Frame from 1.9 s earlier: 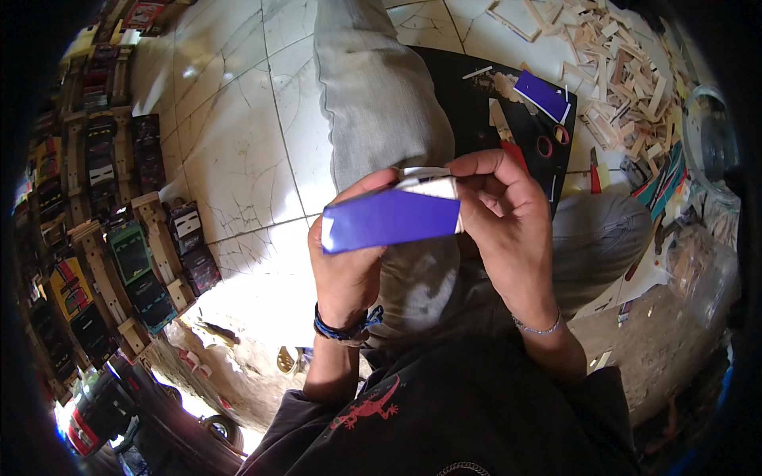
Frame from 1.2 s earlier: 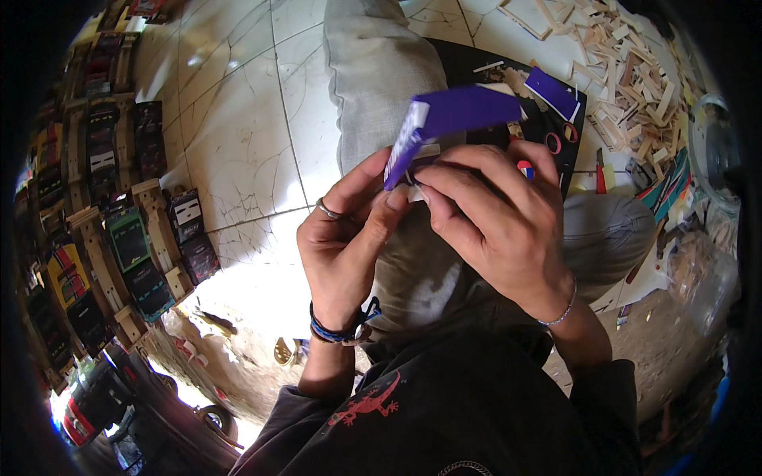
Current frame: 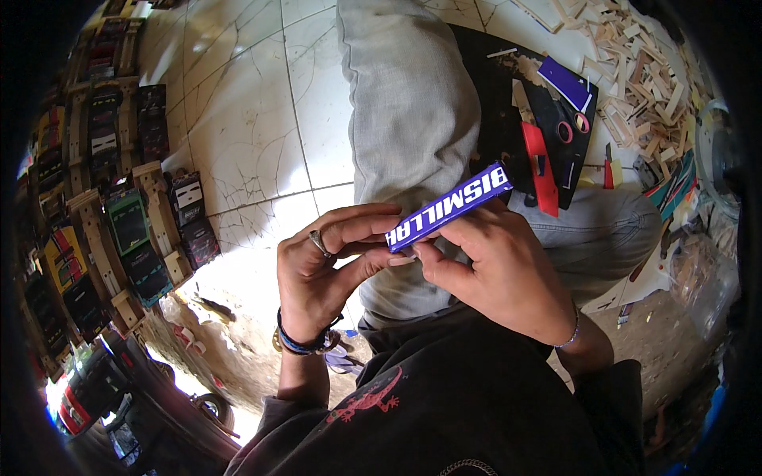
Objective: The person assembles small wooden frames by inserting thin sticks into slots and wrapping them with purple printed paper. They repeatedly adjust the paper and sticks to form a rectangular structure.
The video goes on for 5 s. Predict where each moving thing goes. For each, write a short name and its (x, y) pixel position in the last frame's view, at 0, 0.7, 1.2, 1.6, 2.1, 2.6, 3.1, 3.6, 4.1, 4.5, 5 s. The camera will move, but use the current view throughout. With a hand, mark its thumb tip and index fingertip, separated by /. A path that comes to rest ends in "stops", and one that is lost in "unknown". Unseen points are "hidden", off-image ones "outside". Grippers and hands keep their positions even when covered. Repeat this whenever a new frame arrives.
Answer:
wooden frame wrapped in purple printed paper: (448, 208) (423, 198) (435, 204) (417, 201) (324, 188) (317, 243) (347, 268) (350, 271) (372, 276) (409, 312) (392, 257)
white and purple sticker backing scrap: hidden (397, 251) (398, 244) (399, 239) (425, 196) (417, 216) (414, 215) (428, 220) (435, 204) (475, 173) (571, 153)
left hand: (394, 259)/(394, 221) (376, 255)/(370, 213) (383, 255)/(375, 216) (377, 242)/(370, 205) (353, 230)/(337, 191) (362, 210)/(349, 184) (399, 231)/(371, 217) (398, 234)/(370, 236) (407, 250)/(381, 255) (429, 281)/(417, 309) (443, 208)/(421, 209)
right hand: (424, 254)/(430, 237) (417, 248)/(417, 225) (408, 251)/(416, 230) (420, 237)/(431, 211) (462, 198)/(449, 187) (476, 224)/(474, 163) (430, 226)/(433, 217) (438, 222)/(429, 218) (455, 200)/(437, 202) (497, 170)/(473, 167) (583, 156)/(571, 151)

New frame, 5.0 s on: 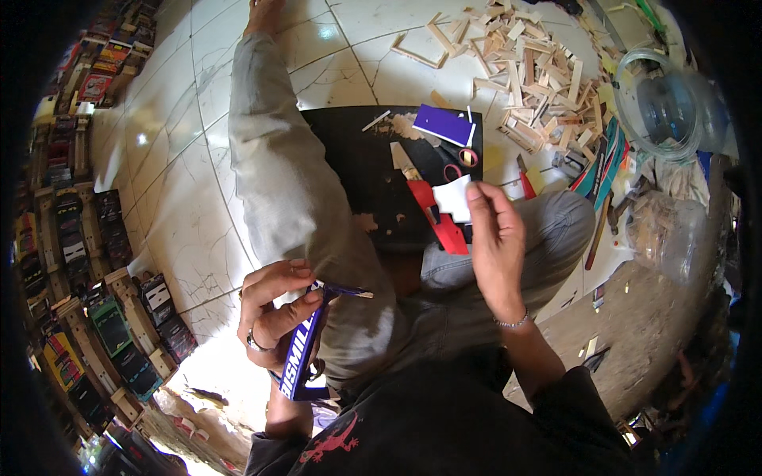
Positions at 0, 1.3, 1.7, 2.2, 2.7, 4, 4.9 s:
wooden frame wrapped in purple printed paper: (302, 339) (321, 309) (308, 304) (352, 248) (300, 260) (321, 278) (339, 247)
white and purple sticker backing scrap: (454, 198) (442, 120) stops
left hand: (336, 290)/(314, 299) (351, 268)/(321, 274) (335, 276)/(308, 258) (329, 265)/(311, 239) (290, 253)/(255, 205) (322, 268)/(285, 230) (339, 251)/(301, 227)
right hand: (472, 191)/(463, 189) (393, 279)/(389, 225) (369, 285)/(370, 240) (362, 275)/(368, 240) (358, 309)/(367, 290) (341, 238)/(346, 223) (355, 240)/(361, 239)

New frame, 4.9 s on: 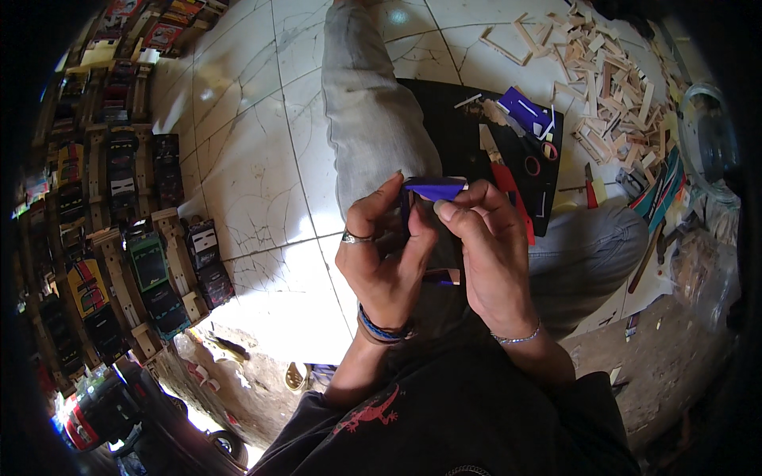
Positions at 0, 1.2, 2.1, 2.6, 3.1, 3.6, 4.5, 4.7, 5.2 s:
wooden frame wrapped in purple printed paper: (426, 208) (415, 220) (436, 246) (453, 269) (432, 255) (424, 227) (432, 244) (432, 245) (424, 239)
left hand: (422, 214)/(390, 183) (411, 210)/(397, 182) (437, 256)/(439, 210) (468, 260)/(471, 212) (446, 235)/(440, 192) (450, 216)/(436, 174) (445, 224)/(448, 203) (445, 224)/(447, 205) (446, 219)/(441, 202)
right hand: (446, 203)/(450, 204) (451, 219)/(465, 173) (472, 210)/(464, 195) (483, 219)/(495, 194) (482, 220)/(486, 207) (479, 222)/(488, 204) (479, 231)/(483, 209) (478, 230)/(482, 209) (483, 215)/(488, 200)

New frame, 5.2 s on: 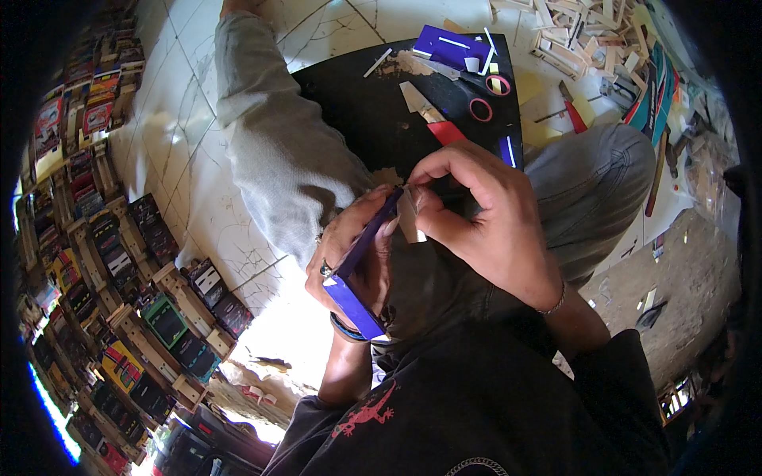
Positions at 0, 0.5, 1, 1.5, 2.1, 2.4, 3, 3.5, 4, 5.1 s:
wooden frame wrapped in purple printed paper: (363, 248) (365, 246) (375, 252) (369, 195) (457, 159) (464, 163) (443, 249) (446, 252) stops
left hand: (386, 214)/(373, 196) (387, 212)/(376, 203) (391, 218)/(377, 202) (385, 197)/(360, 169) (365, 221)/(358, 168) (429, 232)/(347, 163) (385, 213)/(355, 174) (389, 217)/(371, 182) (391, 220)/(371, 177) (373, 226)/(368, 190)
right hand: (425, 198)/(423, 180) (417, 198)/(409, 167) (417, 187)/(411, 178) (424, 214)/(411, 179) (468, 165)/(468, 141) (467, 176)/(482, 163) (431, 269)/(464, 246) (429, 277)/(464, 252) (430, 275)/(465, 247) (432, 275)/(467, 256)

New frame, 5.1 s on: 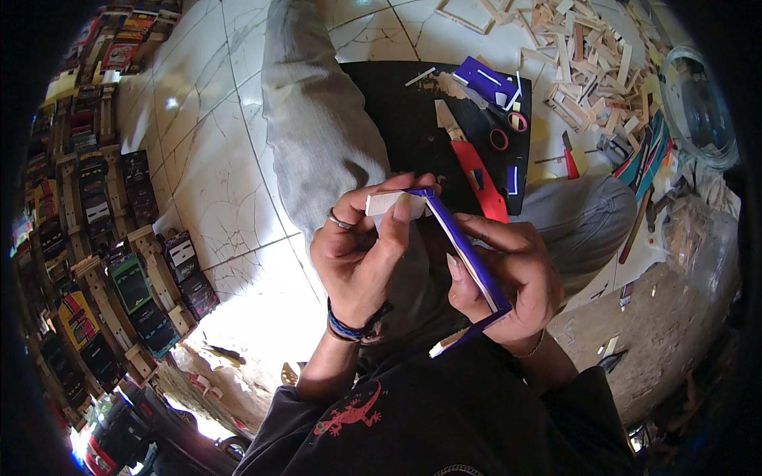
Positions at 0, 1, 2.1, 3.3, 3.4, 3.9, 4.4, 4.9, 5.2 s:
wooden frame wrapped in purple printed paper: (467, 250) (441, 258) (438, 250) (433, 247) (433, 247) (420, 250) (412, 260) (422, 260) (454, 265)
left hand: (400, 212)/(401, 180) (402, 209)/(389, 177) (411, 217)/(390, 166) (412, 210)/(374, 170) (411, 210)/(375, 170) (401, 208)/(374, 166) (393, 207)/(390, 181) (395, 212)/(402, 203) (401, 214)/(406, 201)
right hand: (447, 266)/(481, 252) (436, 274)/(462, 266) (437, 228)/(420, 211) (443, 197)/(442, 184) (441, 198)/(442, 183) (449, 193)/(451, 171) (444, 198)/(442, 183) (449, 202)/(442, 188) (456, 203)/(444, 188)

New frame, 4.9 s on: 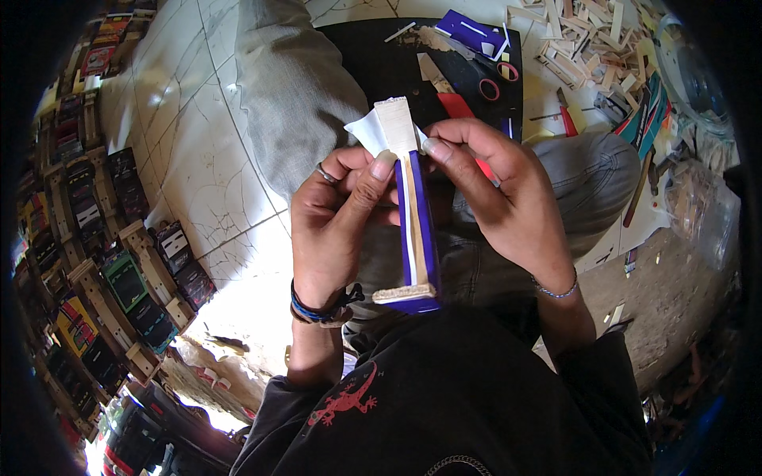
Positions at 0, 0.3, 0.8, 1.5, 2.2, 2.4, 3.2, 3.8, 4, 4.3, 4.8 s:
wooden frame wrapped in purple printed paper: (413, 218) (449, 221) (425, 226) (447, 210) (443, 186) (443, 211) (411, 191) (295, 139) (279, 200) (334, 213) (416, 180)
left hand: (379, 167)/(387, 159) (385, 167)/(390, 155) (387, 165)/(395, 155) (377, 172)/(373, 154) (428, 245)/(404, 186) (450, 251)/(452, 202) (388, 245)/(374, 197) (384, 308)/(244, 192) (330, 269)/(285, 167) (313, 228)/(306, 176) (360, 208)/(355, 181)
right hand: (438, 151)/(430, 138) (445, 150)/(432, 137) (442, 157)/(436, 147) (440, 191)/(434, 174) (451, 162)/(416, 158) (450, 174)/(416, 166) (462, 171)/(431, 135) (440, 245)/(442, 227) (427, 249)/(426, 237) (409, 256)/(414, 220) (394, 229)/(393, 192)

